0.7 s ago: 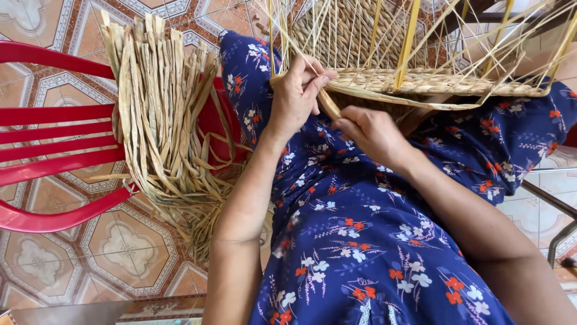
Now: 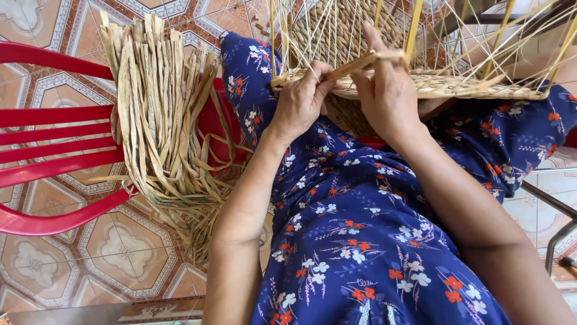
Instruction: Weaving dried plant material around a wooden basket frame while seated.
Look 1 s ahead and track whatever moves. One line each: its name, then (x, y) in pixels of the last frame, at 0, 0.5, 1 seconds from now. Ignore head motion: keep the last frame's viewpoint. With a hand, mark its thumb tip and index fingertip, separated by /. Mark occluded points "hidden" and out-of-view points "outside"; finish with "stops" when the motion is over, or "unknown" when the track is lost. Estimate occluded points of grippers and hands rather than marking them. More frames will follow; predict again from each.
long dried plant strand: (377, 58) (453, 69) (455, 107)
left hand: (334, 80)/(329, 75) (345, 74)/(343, 73) (349, 78)/(350, 80)
right hand: (357, 74)/(362, 52) (402, 77)/(391, 82) (361, 96)/(367, 83)

